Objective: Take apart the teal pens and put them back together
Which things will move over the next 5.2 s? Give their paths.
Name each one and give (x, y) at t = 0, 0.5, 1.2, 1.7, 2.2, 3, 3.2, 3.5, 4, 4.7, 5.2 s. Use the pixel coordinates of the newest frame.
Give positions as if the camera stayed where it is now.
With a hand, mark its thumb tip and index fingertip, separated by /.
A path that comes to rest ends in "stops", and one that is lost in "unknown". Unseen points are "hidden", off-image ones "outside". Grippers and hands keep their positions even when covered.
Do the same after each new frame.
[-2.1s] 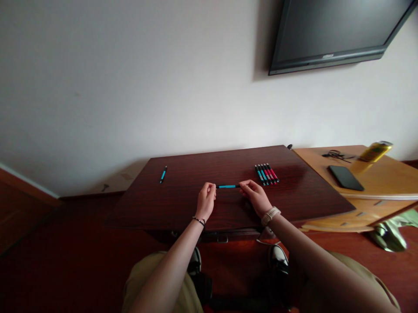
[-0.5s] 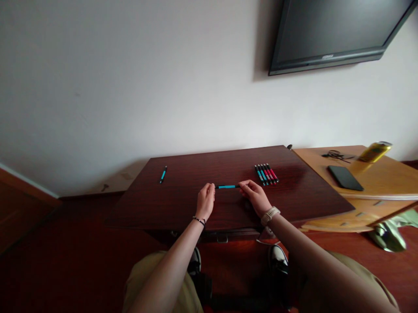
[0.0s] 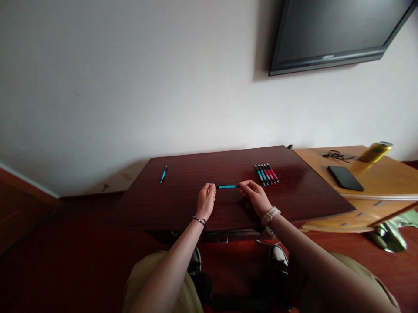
small dark pen cap: hidden hidden hidden hidden (213, 187) (200, 189) stops
left hand: (214, 184)/(215, 193) (214, 184)/(214, 194) (213, 184)/(214, 193) (214, 184)/(214, 193) (212, 183)/(213, 192) (199, 190)/(200, 190) (200, 190)/(201, 190) (201, 191)/(201, 190) (216, 188)/(218, 184) (218, 185)/(218, 194) (220, 189)/(219, 186)

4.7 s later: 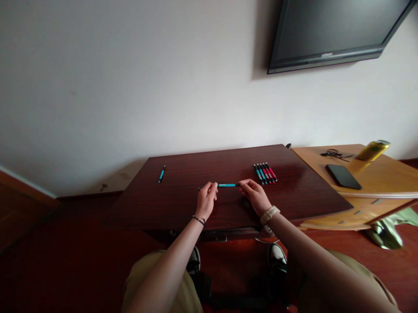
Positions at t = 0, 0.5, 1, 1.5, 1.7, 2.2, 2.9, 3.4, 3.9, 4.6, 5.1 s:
left hand: (217, 184)/(217, 193) (218, 188)/(218, 185) (218, 185)/(218, 187) (218, 184)/(218, 190) (218, 185)/(218, 185) (217, 183)/(217, 190) (218, 184)/(217, 189) (219, 187)/(218, 184) (219, 186)/(219, 184) (220, 186)/(219, 187) (216, 183)/(216, 195)

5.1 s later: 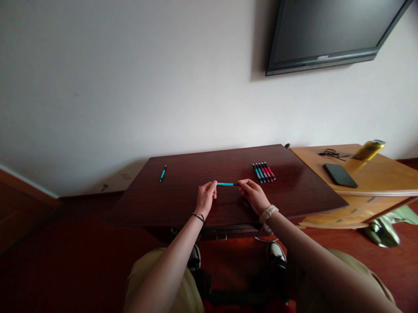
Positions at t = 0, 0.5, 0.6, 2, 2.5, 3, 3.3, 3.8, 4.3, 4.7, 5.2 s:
teal pen barrel: (225, 184) (220, 183) (218, 182) (212, 183) (218, 182) (224, 185) (227, 186) (225, 187) (222, 188) (218, 187) (218, 189)
left hand: (216, 182)/(216, 193) (213, 178)/(212, 187) (210, 177)/(209, 187) (203, 179)/(202, 189) (209, 177)/(208, 188) (217, 180)/(214, 189) (220, 181)/(217, 189) (219, 181)/(216, 190) (216, 182)/(214, 190) (212, 183)/(211, 189) (217, 192)/(216, 195)
right hand: (241, 182)/(240, 184) (244, 180)/(244, 183) (245, 179)/(245, 182) (247, 191)/(248, 191) (239, 181)/(237, 182) (241, 182)/(231, 186) (242, 182)/(232, 186) (243, 183)/(234, 186) (238, 186)/(242, 188) (231, 188)/(229, 187) (223, 191)/(223, 183)

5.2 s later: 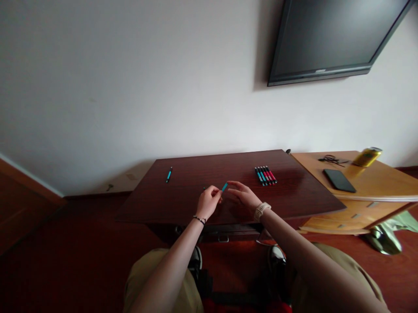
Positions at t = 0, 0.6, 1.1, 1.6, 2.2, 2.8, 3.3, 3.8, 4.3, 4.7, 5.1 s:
teal pen barrel: (223, 189) (217, 190) (212, 189) (208, 189) stops
left hand: (222, 191)/(221, 195) (216, 195)/(213, 198) (209, 193)/(210, 195) (207, 195)/(207, 195) (205, 196)/(207, 194) (206, 196)/(207, 194) (205, 195)/(207, 193) (205, 196)/(207, 195) (205, 196)/(206, 196) (206, 190)/(208, 191) (225, 187)/(227, 182)
right hand: (228, 191)/(227, 184) (215, 201)/(218, 186) (209, 199)/(214, 186) (208, 198)/(212, 185) (207, 197)/(208, 190) (209, 197)/(211, 192) (209, 196)/(210, 194) (209, 196)/(211, 192) (209, 197)/(210, 192) (212, 189)/(214, 188) (242, 175)/(236, 178)

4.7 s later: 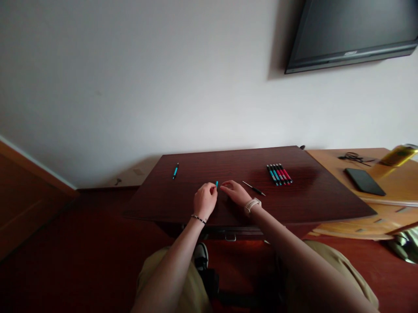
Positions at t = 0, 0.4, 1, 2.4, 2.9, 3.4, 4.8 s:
left hand: (215, 188)/(217, 189) (237, 186)/(238, 181) (255, 190)/(254, 181) (245, 181)/(247, 180) (241, 181)/(244, 182) (236, 183)/(240, 180) (220, 185)/(224, 182)
right hand: (222, 188)/(223, 186) (254, 173)/(248, 176) (266, 174)/(258, 172) (256, 173)/(251, 173) (245, 181)/(246, 178) (239, 182)/(240, 180) (231, 188)/(230, 187)

